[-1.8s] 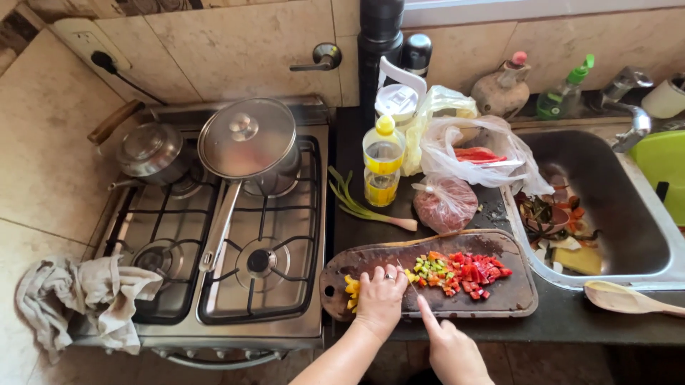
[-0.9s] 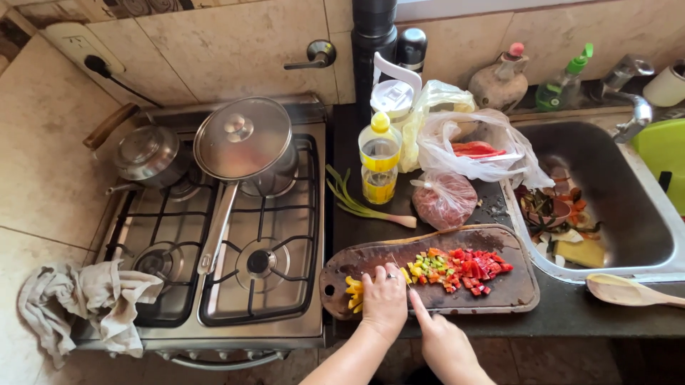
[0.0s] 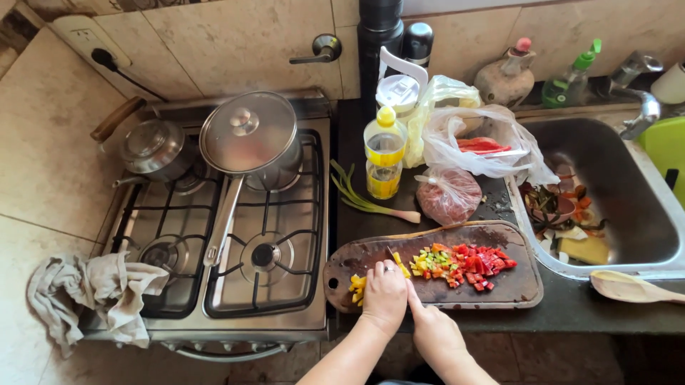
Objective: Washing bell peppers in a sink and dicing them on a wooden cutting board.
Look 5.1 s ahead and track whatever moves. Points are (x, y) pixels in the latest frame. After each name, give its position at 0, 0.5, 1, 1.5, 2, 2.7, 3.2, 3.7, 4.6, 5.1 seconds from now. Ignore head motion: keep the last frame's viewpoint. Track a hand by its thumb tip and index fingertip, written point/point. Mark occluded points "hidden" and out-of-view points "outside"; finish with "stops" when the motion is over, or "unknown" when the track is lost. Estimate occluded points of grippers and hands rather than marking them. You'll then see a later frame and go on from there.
small kitchen knife: (402, 273) (407, 289) (403, 279) (415, 282) (453, 284) (470, 275) (407, 294) (404, 292) (405, 275) (418, 280)
bunch of yellow bell pepper strips: (375, 281) (376, 281) (375, 281) (372, 284) (379, 287) (391, 279) (382, 278) (378, 280) (395, 271) (395, 273)
left hand: (399, 277)/(392, 266) (386, 277)/(389, 269) (386, 276)/(388, 267) (385, 275)/(389, 270) (441, 283)/(444, 283) (391, 282)/(386, 267) (387, 283)/(380, 269) (386, 285)/(380, 269) (403, 278)/(395, 263) (405, 286)/(392, 261)
right hand: (426, 328)/(408, 283) (431, 338)/(413, 296) (429, 333)/(408, 289) (444, 338)/(421, 292) (468, 309)/(460, 285) (491, 311)/(482, 285) (446, 340)/(418, 304) (437, 339)/(414, 302) (436, 324)/(416, 288) (449, 334)/(425, 292)

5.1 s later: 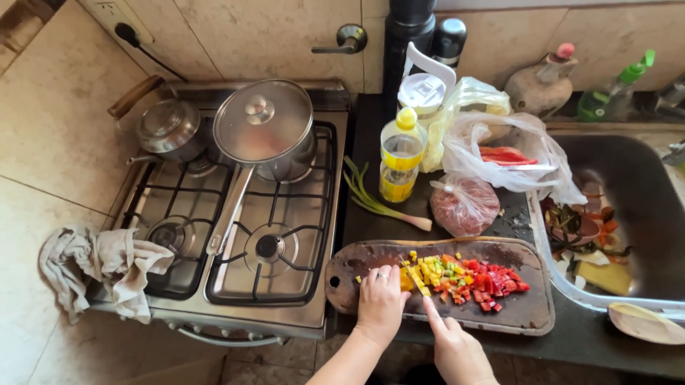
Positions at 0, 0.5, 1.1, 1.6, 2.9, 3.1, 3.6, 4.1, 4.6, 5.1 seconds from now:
small kitchen knife: (421, 289) (409, 289) (403, 292) (408, 289) (403, 301) (399, 286) (391, 294) (404, 288) (391, 290) (398, 284)
bunch of yellow bell pepper strips: (398, 280) (396, 280) (395, 282) (393, 284) (387, 288) (384, 288) (381, 284) (385, 283) (383, 282) (379, 286)
left hand: (406, 294)/(396, 268) (393, 285)/(393, 272) (390, 287)/(388, 273) (394, 295)/(386, 273) (378, 289)/(380, 274) (388, 299)/(378, 277) (377, 292)/(375, 277) (381, 285)/(381, 272) (387, 292)/(375, 268) (384, 292)/(371, 267)
right hand: (447, 349)/(427, 302) (441, 345)/(419, 303) (436, 342)/(412, 303) (442, 348)/(419, 303) (434, 351)/(409, 309) (430, 343)/(407, 298) (425, 350)/(400, 306) (430, 339)/(412, 300) (420, 343)/(398, 300) (423, 336)/(405, 296)

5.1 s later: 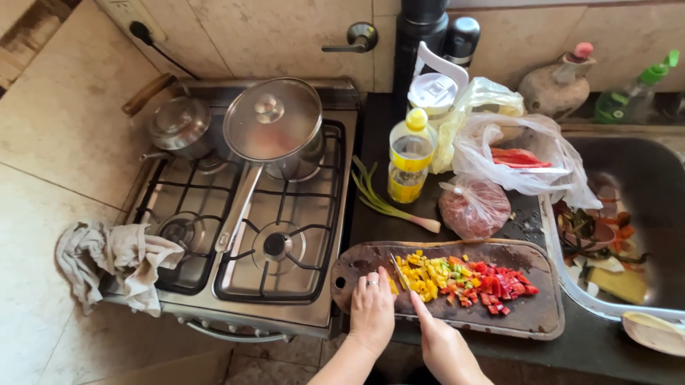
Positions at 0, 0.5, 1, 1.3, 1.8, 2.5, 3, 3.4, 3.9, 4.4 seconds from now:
small kitchen knife: (407, 284) (394, 288) (399, 300) (388, 292) (395, 296) (392, 300) (405, 291) (441, 295) (487, 284) (527, 244)
bunch of yellow bell pepper strips: (387, 286) (387, 284) (379, 287) (379, 288) (377, 289) (374, 289) (381, 281) hidden hidden hidden
pile of diced mixed bell peppers: (468, 281) (468, 281) (468, 281) (468, 281) (468, 281) (468, 281) (468, 281) (467, 278) (451, 279) (451, 279)
left hand: (393, 292)/(380, 267) (386, 291)/(378, 269) (375, 292)/(374, 271) (377, 291)/(373, 276) (375, 288)/(374, 282) (366, 292)/(371, 290) (379, 285)/(380, 281) (409, 287)/(416, 274) (383, 280)/(405, 278) (326, 303)/(317, 295)
right hand: (431, 337)/(414, 297) (427, 344)/(401, 298) (433, 357)/(407, 311) (419, 344)/(396, 301) (429, 352)/(404, 307) (424, 353)/(401, 309) (439, 344)/(412, 301) (484, 325)/(460, 301) (514, 316)/(503, 297) (540, 273)/(541, 261)

